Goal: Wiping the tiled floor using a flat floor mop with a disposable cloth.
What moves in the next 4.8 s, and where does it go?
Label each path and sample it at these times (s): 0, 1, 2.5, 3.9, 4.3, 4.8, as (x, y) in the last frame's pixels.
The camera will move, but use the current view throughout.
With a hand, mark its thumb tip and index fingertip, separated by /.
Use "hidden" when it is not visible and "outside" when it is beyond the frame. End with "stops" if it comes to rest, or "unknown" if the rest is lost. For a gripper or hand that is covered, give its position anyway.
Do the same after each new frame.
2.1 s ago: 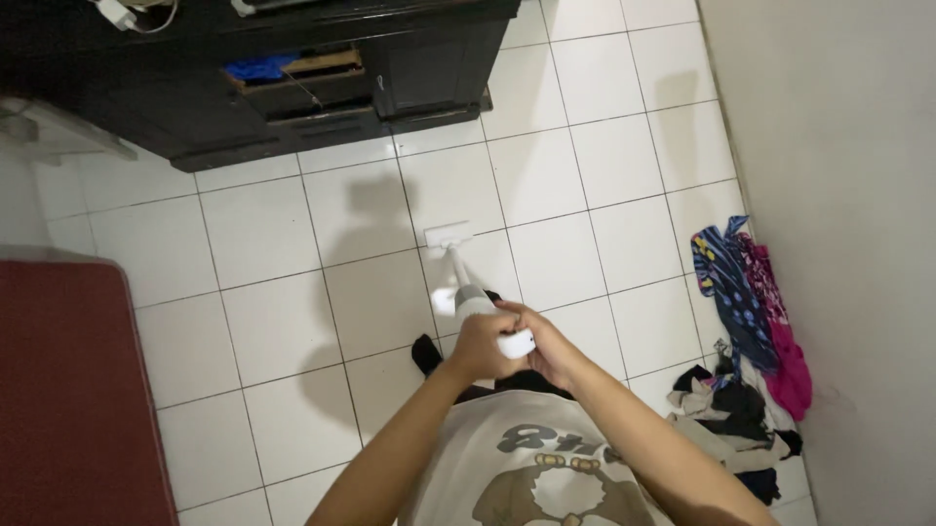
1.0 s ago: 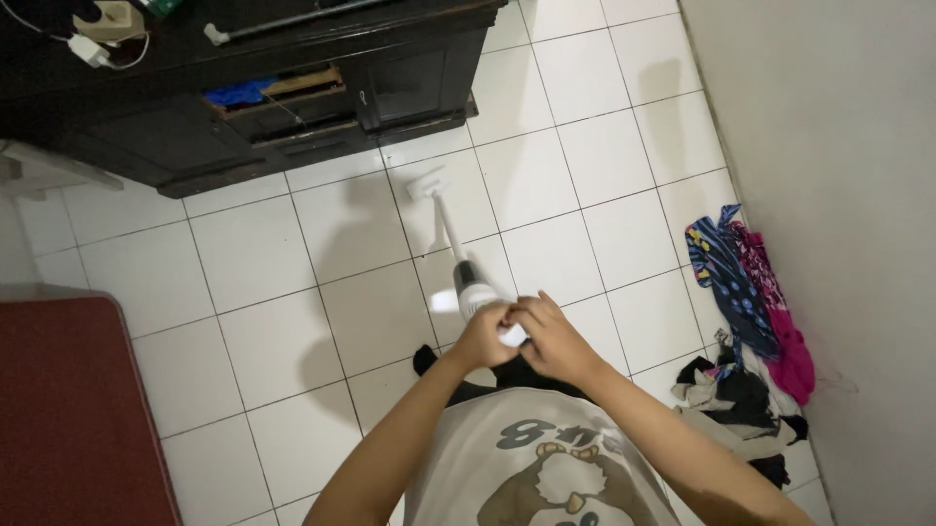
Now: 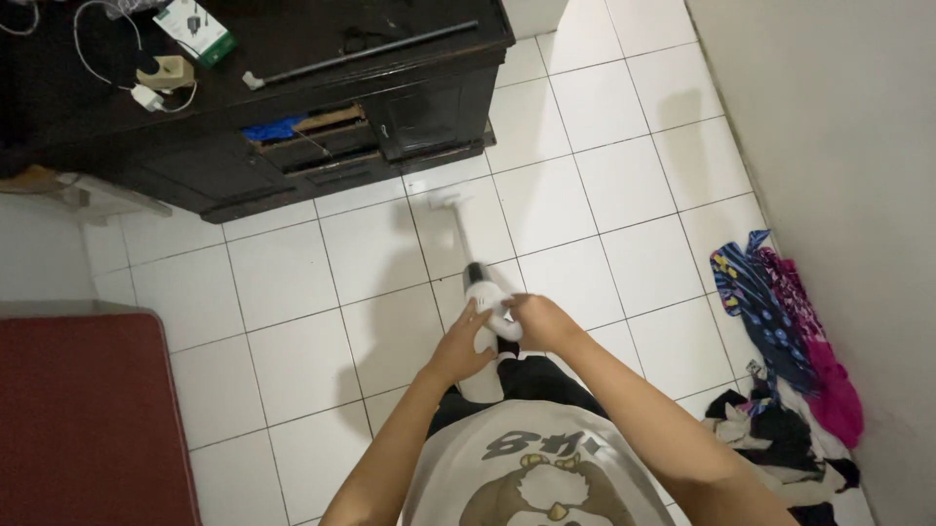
white stick floor cleaner with flat head: (475, 275) (495, 293) (504, 290) (490, 292) (500, 304) (493, 298)
left hand: (492, 353)/(489, 310) (532, 355)/(519, 331) (501, 357)/(498, 322) (504, 364)/(511, 311) (506, 369)/(510, 321) (500, 360)/(512, 315)
right hand: (524, 339)/(514, 322) (537, 353)/(528, 336) (528, 370)/(533, 343) (513, 365)/(524, 347) (506, 365)/(508, 343) (504, 355)/(513, 334)

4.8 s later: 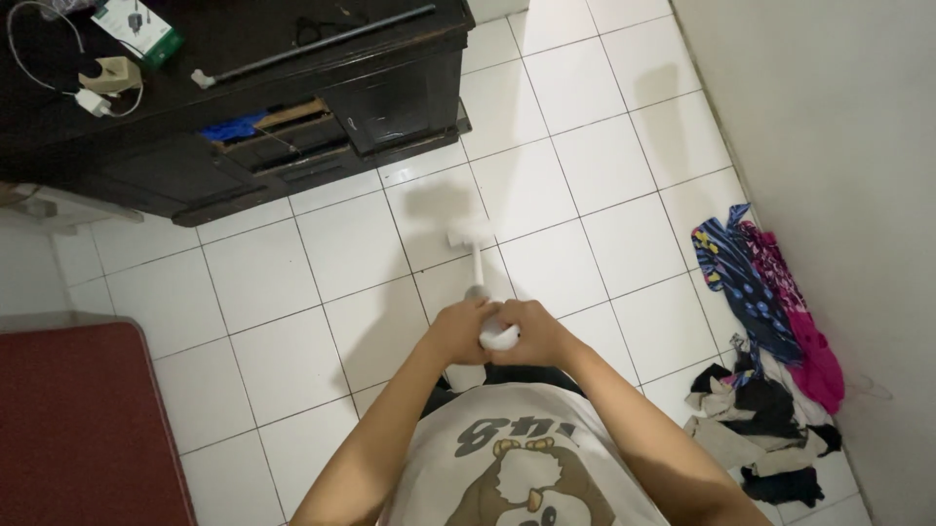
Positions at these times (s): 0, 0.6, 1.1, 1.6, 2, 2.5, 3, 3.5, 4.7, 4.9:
white stick floor cleaner with flat head: (478, 292) (469, 284) (462, 301) (439, 304) (438, 310) (428, 301) (408, 253) (406, 243) (399, 242) (404, 265)
left hand: (488, 354)/(499, 309) (481, 347)/(490, 300) (471, 361)/(475, 316) (458, 368)/(464, 320) (461, 375)/(468, 327) (456, 363)/(457, 320) (427, 315)/(431, 272) (444, 290)/(429, 283) (438, 285)/(429, 274) (449, 309)/(440, 288)
right hand: (489, 351)/(499, 329) (482, 350)/(491, 328) (473, 362)/(474, 336) (462, 376)/(468, 356) (465, 386)/(477, 363) (458, 338)/(467, 337) (453, 273)/(453, 292) (437, 271)/(443, 282) (420, 275)/(435, 282) (427, 293)/(442, 302)

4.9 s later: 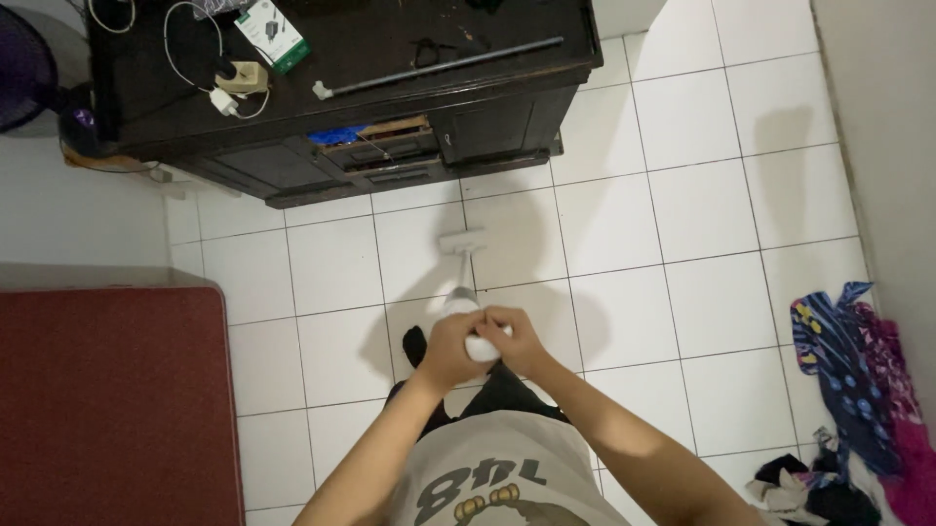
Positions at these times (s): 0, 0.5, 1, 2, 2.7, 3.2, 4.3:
white stick floor cleaner with flat head: (462, 295) (456, 279) (457, 277) (451, 277) (447, 281) (450, 282) (434, 296)
left hand: (500, 350)/(495, 328) (499, 334)/(499, 310) (499, 326)/(493, 313) (492, 329)/(488, 310) (487, 336)/(478, 320) (492, 331)/(488, 307) (484, 331)/(475, 310)
right hand: (480, 326)/(493, 336) (489, 311)/(501, 318) (488, 315)/(496, 322) (480, 311)/(487, 318) (480, 315)/(483, 323) (481, 308)/(476, 317) (473, 304)/(466, 316)

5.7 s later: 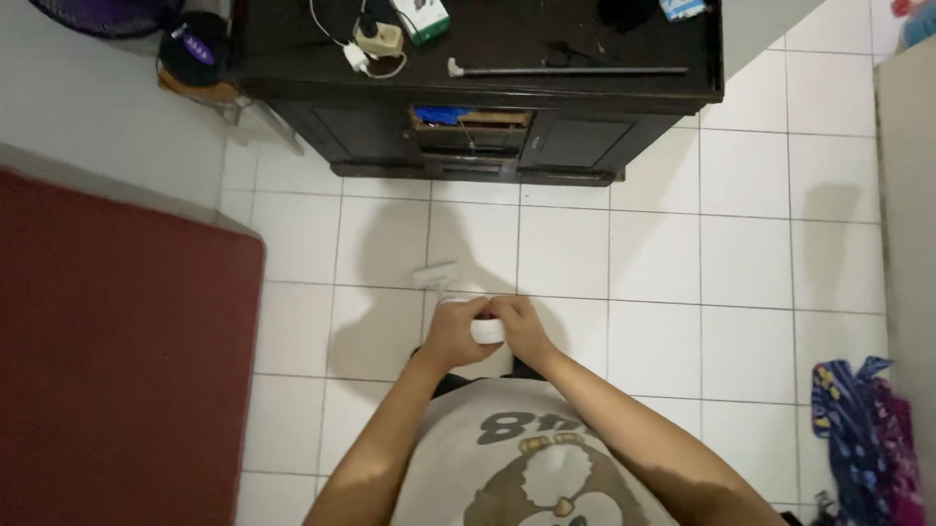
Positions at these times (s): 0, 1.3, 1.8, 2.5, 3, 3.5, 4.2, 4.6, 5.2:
white stick floor cleaner with flat head: (446, 298) (381, 288) (384, 277) (382, 276) (372, 294) (368, 300) (375, 303) (376, 275) (373, 285)
left hand: (501, 337)/(494, 314) (421, 356)/(414, 347) (423, 346)/(411, 332) (419, 345)/(410, 334) (415, 362)/(413, 345) (414, 362)/(414, 347) (421, 375)/(421, 358) (425, 347)/(423, 330) (418, 361)/(416, 340)
right hand: (494, 304)/(480, 315) (388, 334)/(398, 339) (390, 333)/(401, 331) (385, 333)/(395, 332) (381, 341)/(390, 344) (387, 333)/(389, 338) (392, 339)/(401, 347) stops

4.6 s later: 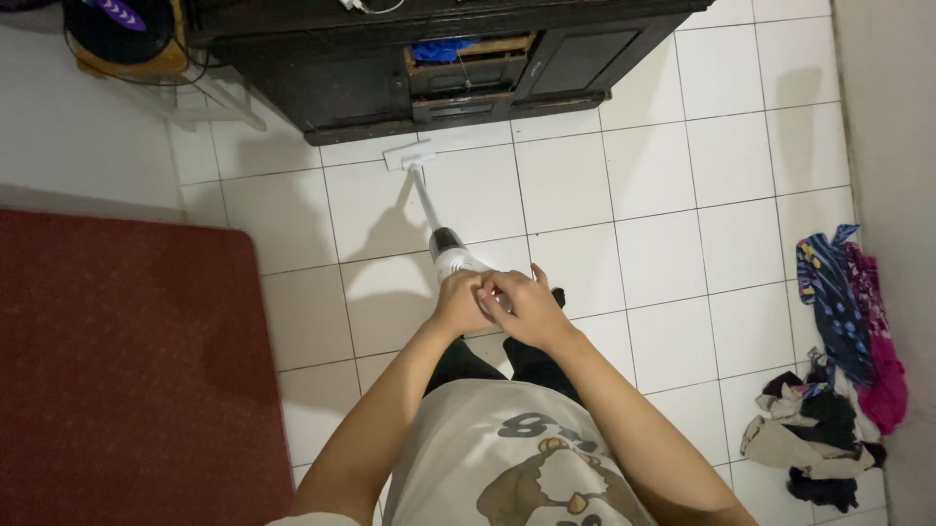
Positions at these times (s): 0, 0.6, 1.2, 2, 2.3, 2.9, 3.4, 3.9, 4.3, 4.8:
white stick floor cleaner with flat head: (445, 243) (448, 253) (455, 253) (439, 247) (443, 279) (440, 282) (425, 259) (424, 258) (432, 293) (437, 289)
left hand: (508, 303)/(501, 287) (510, 317)/(501, 298) (511, 308)/(506, 292) (493, 310)/(491, 292) (505, 342)/(496, 327) (505, 347)/(498, 322) (488, 326)/(480, 303) (472, 317)/(474, 301) (494, 360)/(489, 336) (492, 348)/(487, 328)
right hand: (485, 298)/(489, 297) (484, 303)/(492, 303) (482, 301)/(500, 300) (476, 294)/(487, 293) (480, 316)/(501, 327) (475, 313)/(497, 325) (467, 315)/(465, 304) (466, 318)/(465, 310) (464, 334)/(482, 342) (472, 328)/(483, 330)

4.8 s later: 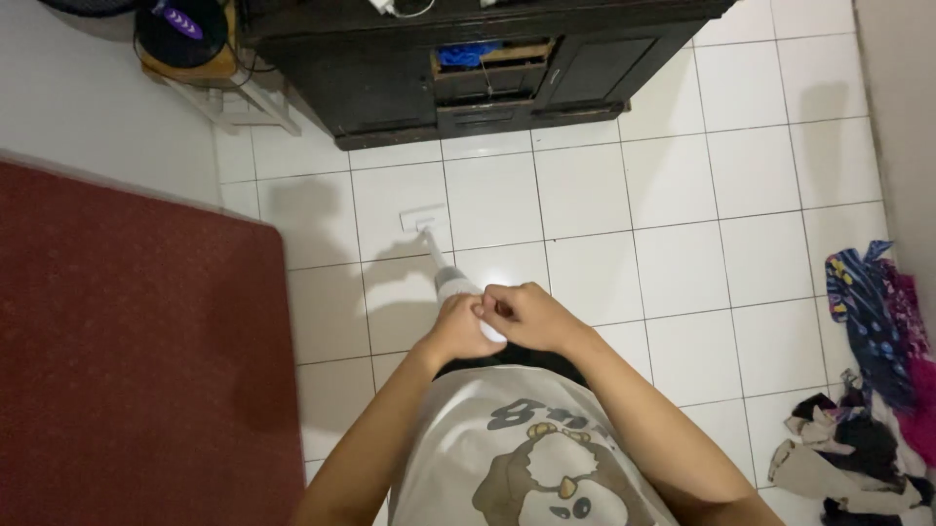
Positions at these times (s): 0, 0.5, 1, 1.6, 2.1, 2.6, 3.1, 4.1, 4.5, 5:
white stick floor cleaner with flat head: (449, 278) (446, 272) (482, 304) (501, 304) (470, 250) (463, 245) (453, 253) (457, 236) (451, 232) (459, 250)
left hand: (503, 339)/(498, 319) (493, 304)/(480, 296) (528, 361)/(519, 345) (516, 370)/(515, 350) (463, 309)/(476, 263) (459, 305)/(474, 262) (443, 317)/(466, 272) (447, 295)/(475, 254) (443, 295)/(466, 252) (450, 311)/(472, 270)
right hand: (480, 312)/(492, 316) (476, 298)/(486, 296) (515, 339)/(531, 346) (521, 344)/(524, 347) (484, 291)/(496, 298) (476, 283)/(484, 292) (473, 290)/(477, 301) (482, 269)/(482, 282) (466, 266)/(470, 276) (478, 285)/(479, 296)

